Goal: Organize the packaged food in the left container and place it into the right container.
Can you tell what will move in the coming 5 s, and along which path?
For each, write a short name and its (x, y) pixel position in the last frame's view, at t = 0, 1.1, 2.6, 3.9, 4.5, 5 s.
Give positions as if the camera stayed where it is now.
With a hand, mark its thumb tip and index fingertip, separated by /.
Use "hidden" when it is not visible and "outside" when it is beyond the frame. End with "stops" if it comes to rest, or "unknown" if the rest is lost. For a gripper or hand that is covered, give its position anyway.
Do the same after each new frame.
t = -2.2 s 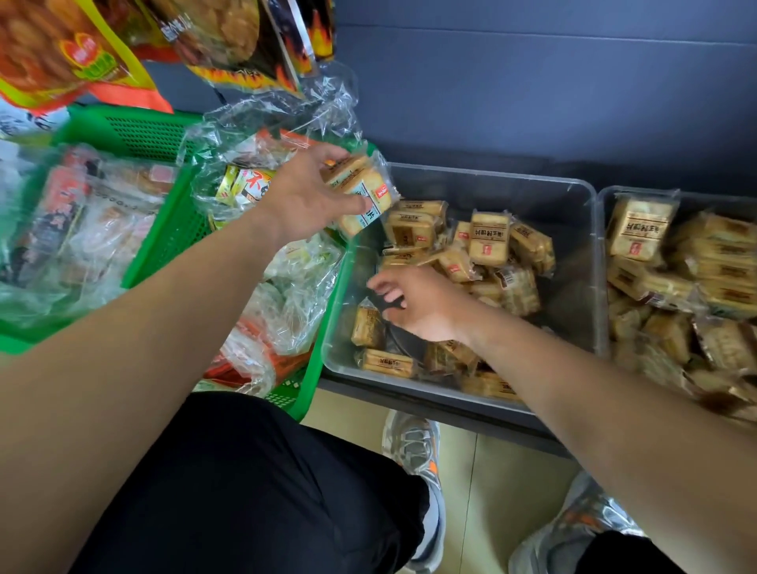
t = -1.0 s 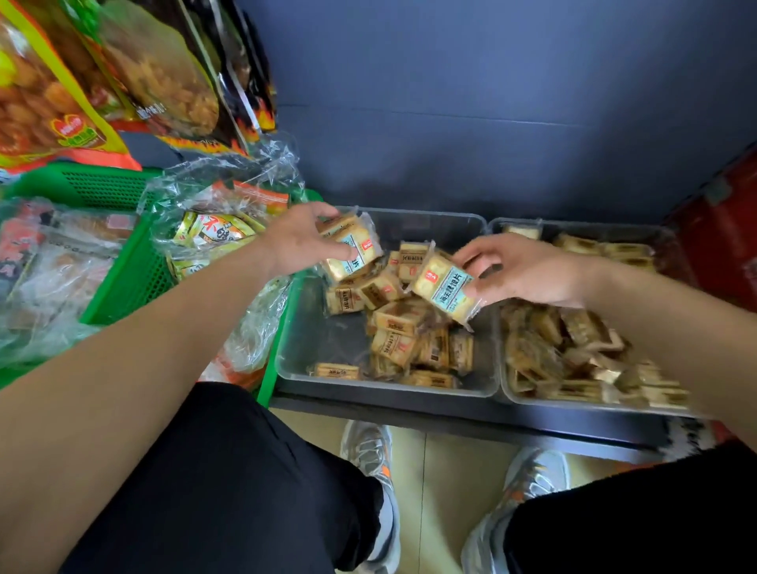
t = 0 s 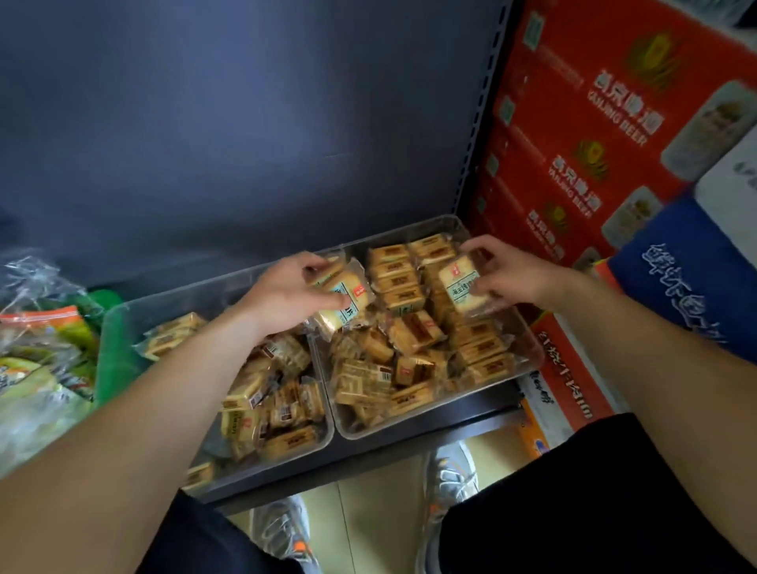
stack of blue-label cracker packets: (343, 297) (317, 280) (325, 285) (331, 283) (342, 284) (387, 306)
brown-label cracker packet: (445, 308) (402, 299) (410, 263) (442, 243) hidden hidden
brown-label cracker packet: hidden (407, 332) (407, 332) (405, 334) (422, 253) hidden
left hand: (352, 301)/(334, 265) (325, 286)/(304, 250) (331, 292)/(314, 254) (339, 292)/(322, 251) (348, 292)/(332, 253) (408, 328)/(388, 274)
right hand: (474, 294)/(459, 255) (399, 287)/(405, 282) (410, 259)/(415, 254) (405, 340)/(404, 315) (428, 258)/(423, 247) (406, 317)/(402, 268)

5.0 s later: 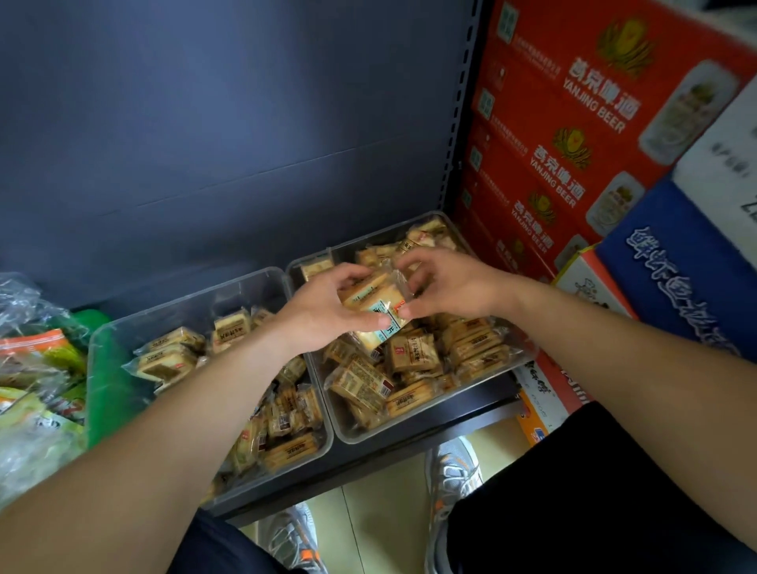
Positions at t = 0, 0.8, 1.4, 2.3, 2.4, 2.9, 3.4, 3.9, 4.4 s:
stack of blue-label cracker packets: (378, 308) (388, 286) (327, 302) (418, 331) (408, 333) stops
brown-label cracker packet: (414, 353) (414, 353) (400, 355) (464, 281) (463, 281) (461, 283) (452, 295) (444, 241) hidden
brown-label cracker packet: (317, 269) (317, 269) (317, 269) (317, 269) (317, 269) (317, 269) (317, 269) (333, 275) (331, 290)
left hand: (400, 329)/(377, 276) (380, 272)/(374, 265) (332, 321)/(314, 276) (428, 350)/(418, 300) (412, 354)/(405, 305) (418, 341)/(396, 310) (409, 330)/(397, 305) (328, 276)/(317, 262) (321, 276)/(311, 260)
right hand: (398, 317)/(391, 269) (415, 281)/(417, 273) (410, 367)/(402, 338) (467, 301)/(473, 287) (467, 301)/(473, 286) (466, 305)/(467, 291) (448, 306)/(446, 281) (449, 239)/(440, 233) (442, 310)/(446, 264)

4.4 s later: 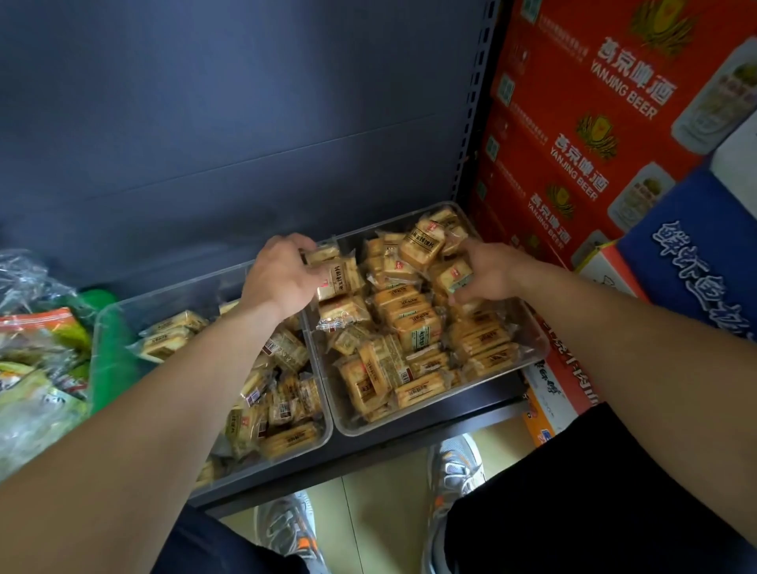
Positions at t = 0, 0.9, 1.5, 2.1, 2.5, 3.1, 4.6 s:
stack of blue-label cracker packets: (412, 321) (423, 327) (424, 335) (419, 343) stops
brown-label cracker packet: (422, 241) (423, 243) (425, 254) (421, 267) (349, 262) (368, 276) hidden
brown-label cracker packet: hidden hidden hidden (449, 226) (449, 226) (435, 238) hidden
left hand: (327, 264)/(317, 247) (426, 330)/(420, 308) (429, 341)/(425, 315) (416, 280)/(394, 248) (345, 260)/(331, 242) (381, 288)/(366, 236) (144, 361)/(141, 323)
right hand: (450, 304)/(457, 256) (441, 231)/(444, 215) (421, 269)/(430, 230) (444, 269)/(436, 257) (485, 246)/(480, 236) (431, 265)/(440, 228) (215, 338)/(205, 299)

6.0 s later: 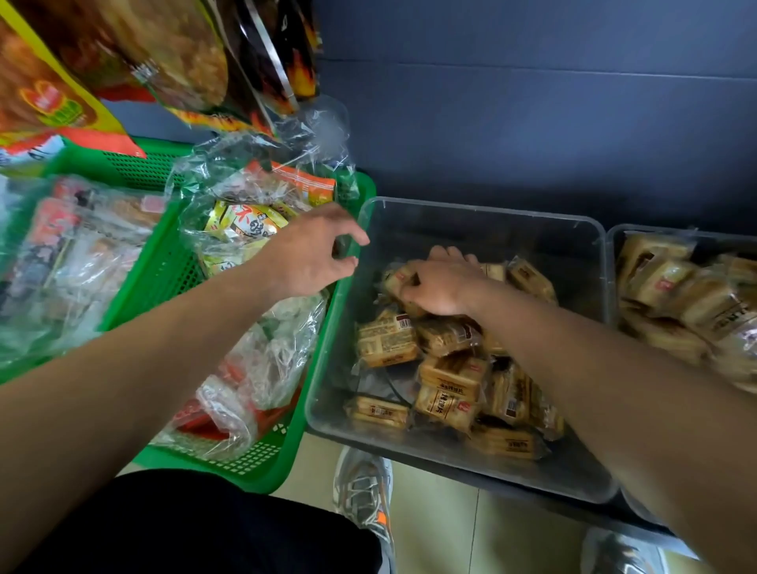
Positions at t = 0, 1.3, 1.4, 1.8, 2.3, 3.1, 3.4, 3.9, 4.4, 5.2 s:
brown-label cracker packet: (405, 284) hidden hidden hidden hidden hidden (628, 437) (402, 265) (379, 250) (389, 258)
brown-label cracker packet: hidden (464, 300) (500, 314) (498, 304) (479, 283) (403, 267) (372, 263) (335, 262) stops
left hand: (357, 260)/(366, 245) (399, 288)/(402, 233) (444, 306)/(446, 228) (491, 309)/(478, 248) (477, 275)/(485, 266) (387, 283)/(393, 232) (357, 261)/(367, 220) (315, 261)/(329, 228) (317, 254)/(328, 225) (321, 257)/(333, 227)
right hand: (398, 287)/(406, 258) (480, 292)/(468, 264) (520, 301)/(500, 273) (574, 290)/(557, 268) (552, 290)/(549, 279) (536, 295)/(515, 300) (505, 330)/(484, 273) (439, 259)/(449, 227) (413, 266)/(412, 251) (430, 264)/(432, 258)

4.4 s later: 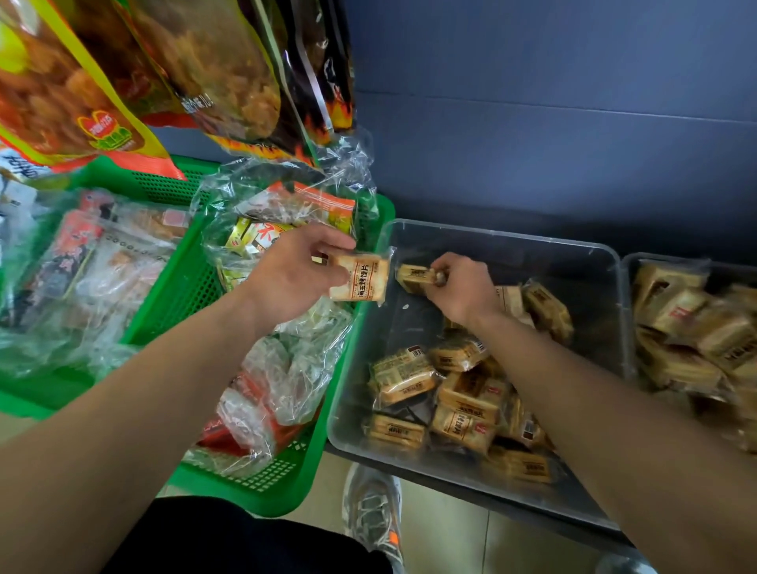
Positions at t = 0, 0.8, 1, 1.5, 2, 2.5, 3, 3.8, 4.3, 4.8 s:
brown-label cracker packet: (418, 278) (426, 286) (416, 271) (425, 308) (425, 308) (425, 308) (425, 308) (410, 289) (413, 279) (416, 276)
brown-label cracker packet: (360, 277) (360, 277) (363, 279) (392, 286) (439, 272) (419, 277) (412, 324) (412, 303) (412, 296) (413, 293)
left hand: (341, 275)/(354, 247) (345, 277)/(359, 248) (350, 279)/(363, 252) (377, 287)/(388, 260) (408, 284)/(415, 260) (393, 270)/(392, 242) (381, 260)/(381, 248) (378, 261)/(379, 252) (380, 266)/(381, 258) (381, 276)/(381, 268)
right hand: (430, 286)/(429, 271) (446, 284)/(448, 278) (435, 278)/(434, 272) (454, 271)/(444, 251) (440, 272)/(437, 253) (423, 283)/(417, 261) (419, 330)/(411, 310) (420, 322)/(421, 277) (416, 314)/(436, 274) (421, 300)/(430, 270)

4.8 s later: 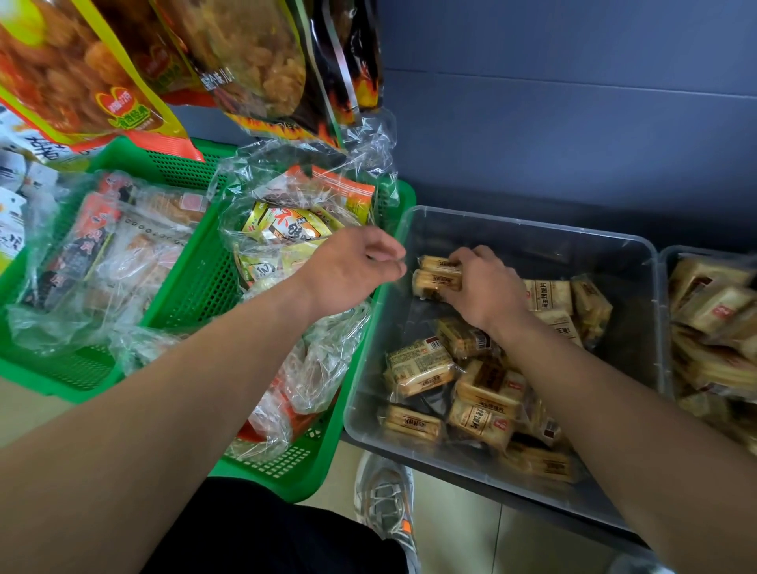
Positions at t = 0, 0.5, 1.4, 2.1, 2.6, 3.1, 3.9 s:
brown-label cracker packet: (439, 265) (456, 272) stops
brown-label cracker packet: (435, 283) (461, 296) stops
brown-label cracker packet: (465, 337) (465, 337) (477, 342) (474, 309) (484, 321) (449, 295) hidden
brown-label cracker packet: (420, 366) (420, 366) (431, 367) (434, 360) (438, 351) (433, 315) (443, 292)
left hand: (402, 265)/(402, 257) (414, 282)/(415, 271) (429, 395)/(424, 342) (427, 352)/(422, 341) (426, 332)/(427, 336) (422, 315)/(422, 298) (430, 306)/(433, 288)
right hand: (440, 291)/(450, 260) (465, 284)/(467, 280) (462, 352)/(467, 320) (477, 287)/(478, 276) (479, 316)/(469, 291) (446, 315)/(454, 301) (446, 309)/(435, 268)

